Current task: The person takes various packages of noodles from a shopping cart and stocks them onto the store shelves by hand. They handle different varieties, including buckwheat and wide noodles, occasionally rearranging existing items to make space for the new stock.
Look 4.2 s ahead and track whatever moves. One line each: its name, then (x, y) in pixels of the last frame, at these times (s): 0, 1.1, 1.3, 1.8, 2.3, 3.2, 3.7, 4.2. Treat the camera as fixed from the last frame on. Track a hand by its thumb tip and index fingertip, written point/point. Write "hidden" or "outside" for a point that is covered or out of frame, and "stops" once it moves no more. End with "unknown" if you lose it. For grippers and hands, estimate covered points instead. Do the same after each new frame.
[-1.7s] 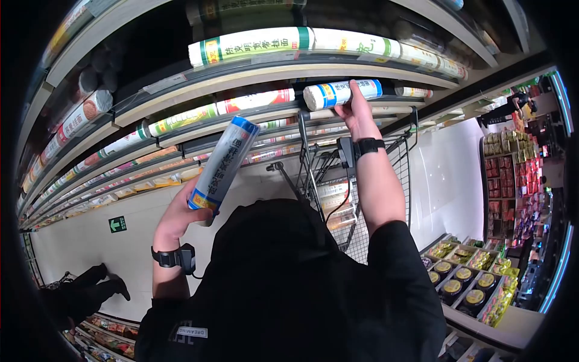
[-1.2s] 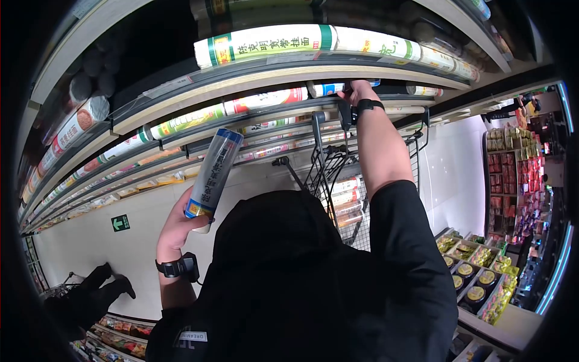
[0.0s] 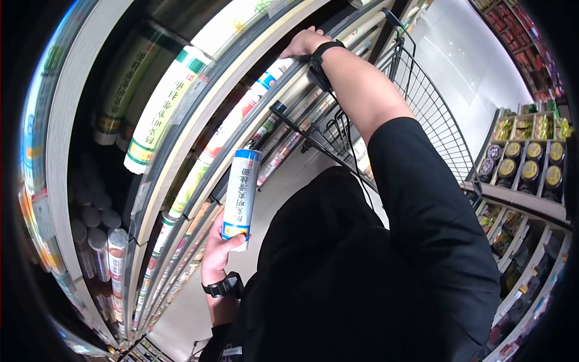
blue and white noodle tube: (274, 72) (287, 61) stops
blue and white noodle tube: (241, 197) (272, 48) stops
brown buckwheat noodle tube: hidden (394, 167) (394, 167) (394, 167) (394, 167) (401, 157) (430, 140) (403, 133)
wire shopping cart: (398, 127) (398, 127) (398, 127) (398, 127) (400, 155) (407, 132) (421, 112) (421, 112)
left hand: (246, 238)/(236, 207) (266, 70)/(261, 73) (269, 68)/(260, 66) (267, 77)/(251, 58) (328, 123)/(327, 110) (345, 114)/(337, 102) (413, 129)/(409, 113) (416, 161)/(401, 148)
right hand: (278, 58)/(297, 43) (402, 176)/(403, 177) (404, 185)/(405, 186) (420, 254)/(420, 231) (501, 240)/(500, 233) (395, 155)/(396, 159) (432, 144)/(425, 142) (407, 145)/(404, 148)

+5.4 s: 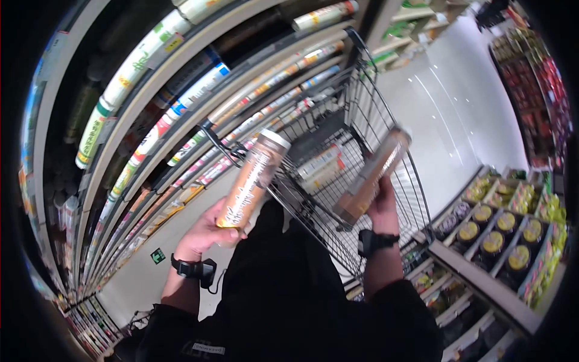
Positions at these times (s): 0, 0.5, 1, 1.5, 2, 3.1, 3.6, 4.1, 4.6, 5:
brown buckwheat noodle tube: (252, 183) (208, 156) (180, 148) (171, 148) (175, 142) (229, 58) (257, 29) (251, 34) (253, 33) (262, 29)
brown buckwheat noodle tube: (373, 176) (317, 133) (269, 49) (269, 54) (261, 56) (261, 52) (263, 45) stops
left hand: (239, 234)/(243, 197) (189, 204)/(204, 169) (164, 189)/(177, 159) (155, 185)/(167, 160) (158, 178)/(171, 156) (219, 89)/(219, 76) (250, 50)/(238, 30) (238, 51)/(231, 32) (245, 43)/(238, 25) (243, 40)/(238, 24)
right hand: (386, 174)/(367, 158) (332, 120)/(297, 107) (257, 33)/(264, 41) (266, 40)/(273, 41) (266, 37)/(272, 31) (272, 33)/(270, 32) (281, 15)/(290, 18) (275, 27)/(280, 27) (276, 27)/(280, 31) (350, 87)/(344, 88)

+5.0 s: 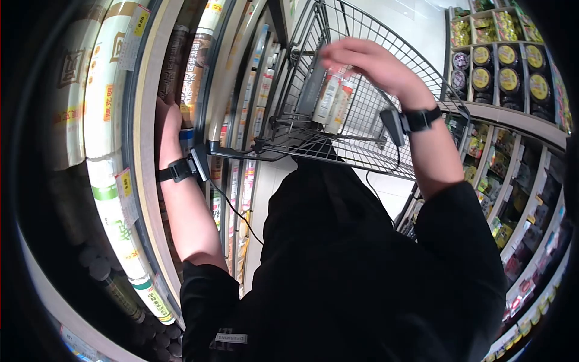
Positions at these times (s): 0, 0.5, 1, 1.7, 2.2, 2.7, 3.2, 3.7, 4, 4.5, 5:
cream noodle tube with orange top: (340, 108) (340, 108) (340, 108) (354, 86) (369, 63) (396, 17) outside (219, 6) (209, 1) outside outside
wire shopping cart: (362, 100) (362, 100) (368, 79) (371, 48) (373, 34) (385, 16) (390, 19) stops
left hand: (170, 92)/(149, 85) (284, 123)/(267, 98) (293, 106)/(275, 86) (319, 69)/(298, 50) (328, 46)/(307, 32) (340, 23)/(320, 5) (308, 21)/outside (221, 33)/(215, 27) (226, 21)/(201, 16) (217, 6)/(194, 7) (200, 19)/(175, 15)
right hand: (334, 52)/(323, 54) (366, 115)/(370, 123) (351, 103)/(357, 108) (350, 79)/(352, 80) (369, 53)/(369, 59) (408, 6)/(387, 8) outside outside outside outside outside

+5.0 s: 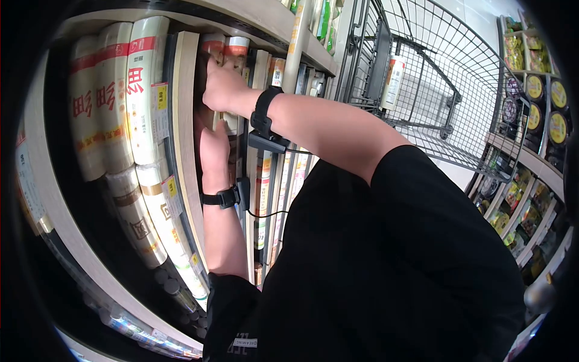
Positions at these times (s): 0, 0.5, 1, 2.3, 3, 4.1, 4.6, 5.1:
cream noodle tube with orange top: (212, 81) (215, 91) (215, 94) (210, 86) stops
cream noodle tube with orange top: (394, 83) (394, 83) (394, 83) (394, 83) (392, 84) (377, 72) (235, 118) (216, 109)
wire shopping cart: (421, 91) (421, 91) (421, 91) (421, 91) (414, 68) (412, 66) (417, 58) (417, 58)
left hand: (220, 120)/(197, 115) (227, 124)/(194, 107) (226, 135)/(192, 119) (251, 112)/(240, 98) (274, 101)/(270, 95) (273, 120)/(257, 99) (254, 184)/(229, 152) (229, 154)/(211, 144)
right hand: (212, 96)/(212, 73) (226, 84)/(227, 82) (230, 79)/(226, 79) (372, 140)/(358, 137) (385, 84)/(389, 84) (385, 84)/(359, 47) (218, 125)/(225, 116) (200, 80)/(200, 68)

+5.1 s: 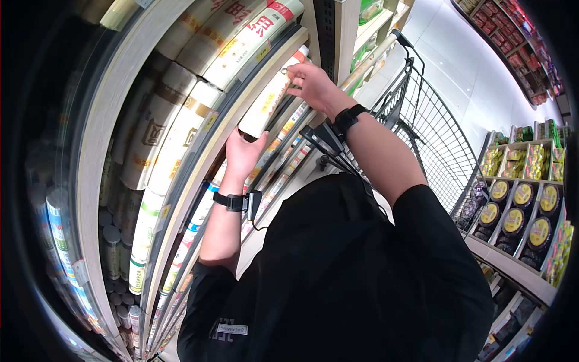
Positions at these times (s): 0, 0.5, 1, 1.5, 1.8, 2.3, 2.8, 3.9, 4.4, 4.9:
wire shopping cart: (412, 140) (412, 140) (412, 140) (412, 140) (412, 140) (402, 144) (416, 146) (398, 178) (401, 176) (410, 170)
left hand: (265, 132)/(252, 117) (253, 116)/(238, 114) (241, 103)/(234, 100) (245, 98)/(234, 96) (248, 99)/(234, 100) (333, 124)/(337, 113) (363, 139)/(361, 115) (326, 184)/(323, 157) (332, 181)/(327, 165) (338, 167)/(338, 149)
right hand: (288, 67)/(287, 60) (284, 60)/(289, 45) (269, 49)/(269, 43) (276, 74)/(277, 66) (358, 125)/(354, 126) (403, 183)/(402, 188) (405, 199)/(400, 201) (401, 225)/(401, 231) (408, 223)/(408, 226) (413, 214)/(413, 217)

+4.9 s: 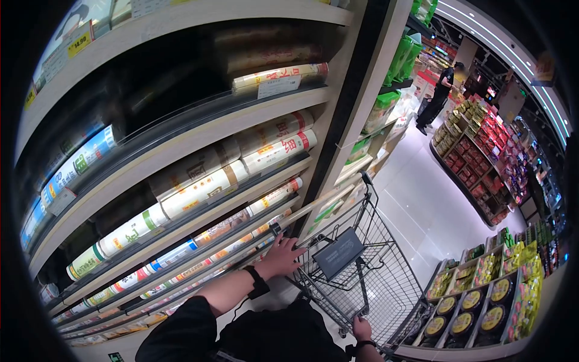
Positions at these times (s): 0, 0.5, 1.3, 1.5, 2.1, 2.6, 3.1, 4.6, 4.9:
wire shopping cart: (357, 276) (363, 268) (368, 262) (368, 260) (372, 258) (370, 250) stops
thick white noodle roll with red band: hidden hidden hidden hidden hidden (265, 122) (293, 139) (346, 252) (344, 257)
left hand: (301, 262)/(304, 249) (288, 145)/(293, 132) (265, 70)/(229, 77) (255, 69)/(224, 79) (273, 144)/(267, 140) (269, 125)/(261, 115) (286, 157)/(281, 131) (155, 170)/(143, 155) (172, 169)/(164, 164)
right hand: (356, 317)/(355, 321) (360, 314)/(362, 318) (372, 306)/(374, 308) (375, 304)/(374, 309) (373, 302)/(372, 306) (394, 274)/(396, 271) (374, 241)/(369, 227) (342, 244)/(342, 252) (340, 247)/(340, 256)

